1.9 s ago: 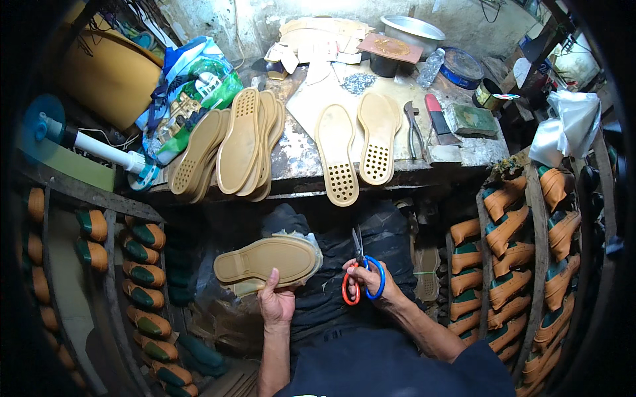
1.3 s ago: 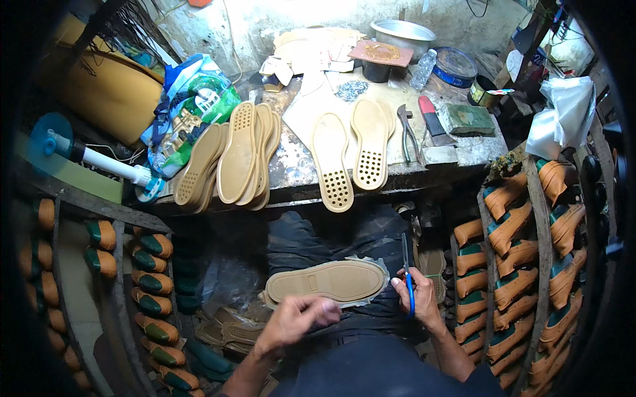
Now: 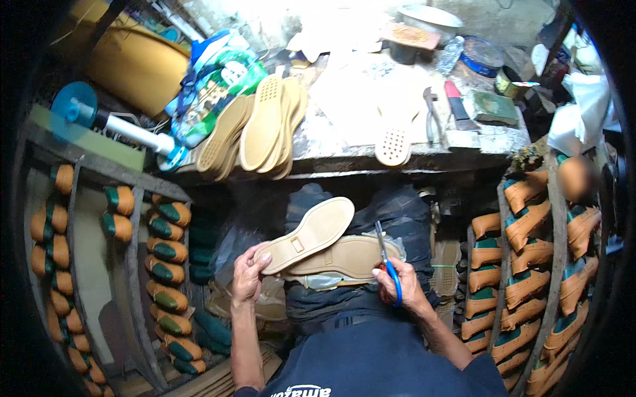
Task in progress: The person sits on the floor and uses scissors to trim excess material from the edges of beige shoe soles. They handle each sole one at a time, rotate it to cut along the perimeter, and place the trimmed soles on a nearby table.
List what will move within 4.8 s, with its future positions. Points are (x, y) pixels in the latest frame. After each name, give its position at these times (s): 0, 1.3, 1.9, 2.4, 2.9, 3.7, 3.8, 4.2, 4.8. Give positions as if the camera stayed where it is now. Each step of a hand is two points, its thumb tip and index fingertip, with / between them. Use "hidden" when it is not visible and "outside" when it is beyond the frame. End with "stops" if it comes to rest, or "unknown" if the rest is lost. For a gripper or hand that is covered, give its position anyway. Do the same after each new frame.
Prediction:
scissors with red and blue handles: (386, 264) (341, 265) (371, 281) (367, 287) (376, 288) (419, 259) (426, 254) (427, 253) (423, 258)
beige sole with perforated heel: (303, 236) (289, 245) (278, 247) (282, 252) (281, 253) (333, 238) (347, 237) (356, 233) (362, 241)
left hand: (265, 257)/(266, 241) (275, 247)/(288, 232) (304, 268)/(303, 247) (307, 279)/(307, 257) (311, 280)/(307, 252) (346, 249)/(383, 237) (363, 247)/(398, 239) (375, 235)/(412, 234) (372, 247)/(414, 251)
right hand: (375, 272)/(376, 274) (342, 279)/(351, 240) (373, 296)/(373, 264) (373, 300)/(372, 272) (385, 302)/(382, 280) (410, 264)/(407, 259) (416, 260)/(410, 255) (419, 257)/(412, 252) (417, 259)/(413, 269)

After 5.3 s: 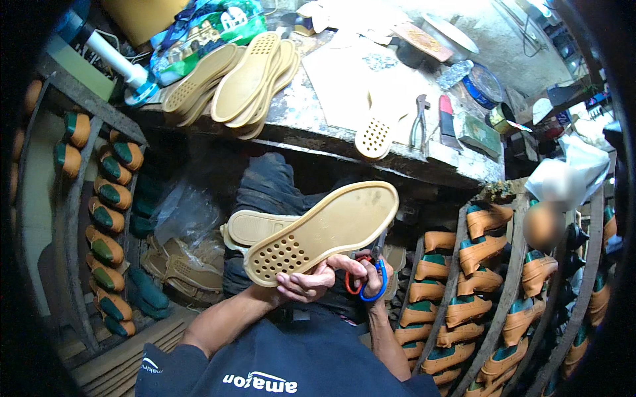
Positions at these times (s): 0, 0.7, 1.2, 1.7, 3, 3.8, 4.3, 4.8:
scissors with red and blue handles: (372, 262) (373, 258) (372, 257) (375, 257) (327, 269) (350, 275) (368, 265) (360, 262)
beige sole with perforated heel: (322, 232) (304, 153) (307, 158) (311, 158) (267, 231) (280, 230) (315, 235) (322, 97)
left hand: (330, 249)/(367, 270) (310, 157)/(339, 152) (305, 175)/(319, 173) (309, 164)/(333, 156) (287, 246)/(284, 221) (295, 260)/(298, 234) (316, 247)/(333, 229) (339, 140)/(320, 106)
right hand: (365, 261)/(358, 255) (364, 260)/(356, 255) (364, 259)/(357, 254) (367, 257)/(359, 253) (331, 284)/(337, 261) (342, 284)/(352, 262) (357, 269)/(361, 263) (350, 267)/(359, 261)

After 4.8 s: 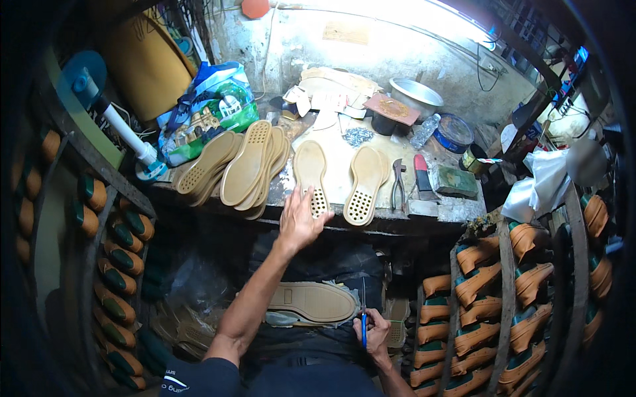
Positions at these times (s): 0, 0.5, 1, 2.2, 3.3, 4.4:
scissors with red and blue handles: (363, 315) (351, 320) (371, 309) (305, 304) (313, 321) (325, 345)
beige sole with ragged excess edging: (303, 301) (303, 301) (301, 315) (249, 273) (249, 279) (253, 280)
left hand: (330, 214)/(311, 186) (321, 217)/(300, 187) (293, 323)/(288, 296) (248, 285)/(254, 271) (254, 290)/(254, 273) (258, 297)/(258, 279)
right hand: (354, 320)/(362, 314) (345, 319)/(357, 314) (363, 311)/(363, 313) (296, 315)/(310, 296) (307, 332)/(319, 315) (324, 357)/(329, 342)

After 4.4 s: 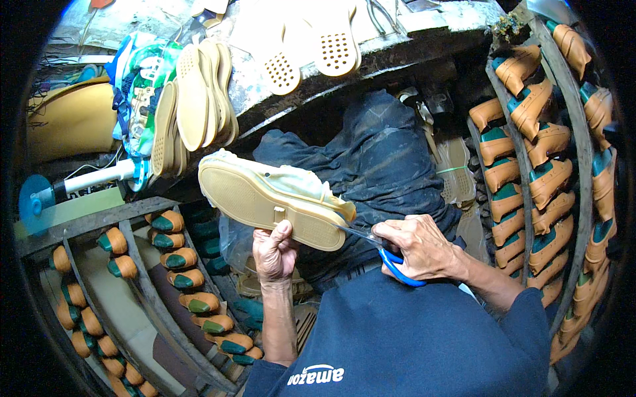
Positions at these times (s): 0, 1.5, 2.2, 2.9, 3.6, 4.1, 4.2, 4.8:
scissors with red and blue handles: (379, 245) (387, 245) (403, 245) (397, 244) (398, 241) (398, 240) (399, 239) (389, 236)
beige sole with ragged excess edging: (272, 203) (298, 211) (299, 213) (318, 224) (322, 227) (328, 227) stops
left hand: (282, 221)/(274, 200) (317, 241)/(311, 213) (311, 231)/(303, 208) (334, 237)/(328, 214) (329, 236)/(323, 212) (336, 233)/(336, 214) (335, 232)/(336, 214) (342, 232)/(344, 218)
right hand: (383, 261)/(382, 238) (394, 259)/(391, 240) (411, 254)/(404, 243) (406, 251)/(402, 239) (408, 252)/(402, 237) (403, 251)/(399, 238) (409, 252)/(403, 238) (397, 250)/(400, 239)

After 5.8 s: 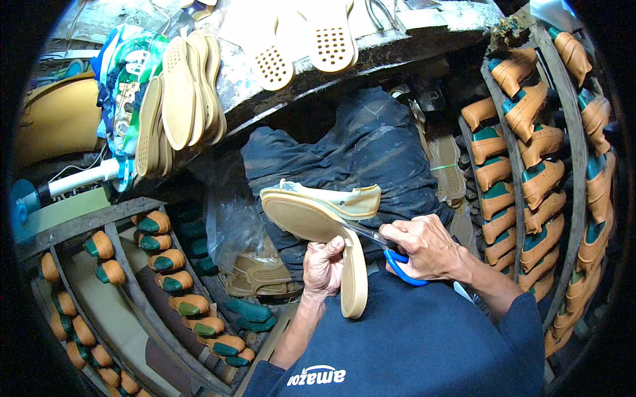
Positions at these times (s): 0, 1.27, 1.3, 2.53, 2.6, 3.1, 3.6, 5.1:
scissors with red and blue handles: (383, 243) (318, 237) (317, 238) (326, 232) (320, 230) (312, 225) (317, 227) (318, 228)
beige sole with ragged excess edging: (321, 228) (267, 250) (266, 252) (262, 235) (266, 234) (270, 241) (265, 231) (281, 257)
left hand: (337, 241)/(339, 223) (268, 247)/(254, 225) (267, 248)/(253, 226) (248, 226)/(240, 203) (253, 227)/(244, 203) (260, 235)/(248, 206) (247, 230)/(238, 207) (277, 253)/(263, 219)
right hand: (386, 258)/(388, 238) (327, 256)/(315, 223) (326, 255)/(314, 223) (332, 254)/(325, 223) (329, 253)/(322, 222) (319, 247)/(312, 216) (323, 249)/(319, 222) (328, 251)/(323, 220)

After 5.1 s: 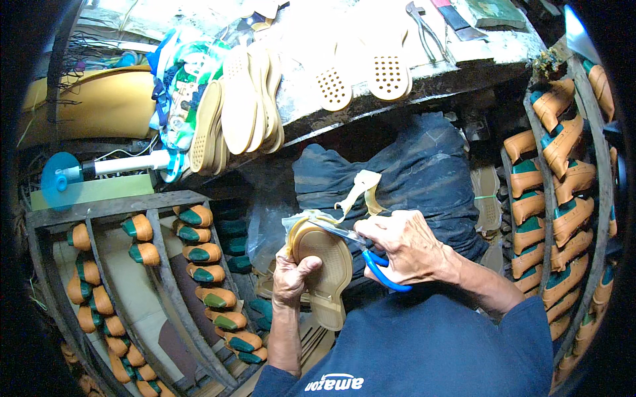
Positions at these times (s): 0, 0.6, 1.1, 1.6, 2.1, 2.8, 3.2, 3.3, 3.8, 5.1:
scissors with red and blue handles: (361, 243) (392, 253) (399, 250) (375, 241) (365, 242) (362, 232) (415, 204) (429, 214) (421, 223) (341, 274)
beige sole with ragged excess edging: (321, 266) (330, 277) (336, 280) (324, 247) (331, 252) (329, 254) (301, 237) (304, 222) (315, 225) (190, 267)
left hand: (318, 261)/(309, 229) (331, 271)/(334, 241) (336, 274)/(341, 246) (297, 223)/(304, 212) (302, 230)/(314, 220) (316, 241)/(313, 215) (263, 239)/(258, 219) (269, 250)/(259, 227) (324, 250)/(286, 220) (189, 278)/(187, 259)
right hand: (366, 265)/(366, 237) (402, 274)/(393, 244) (392, 258)/(394, 245) (375, 259)/(379, 232) (369, 256)/(374, 236) (369, 257)/(368, 218) (410, 223)/(411, 213) (421, 230)/(421, 226) (416, 237)/(418, 237) (336, 291)/(337, 268)

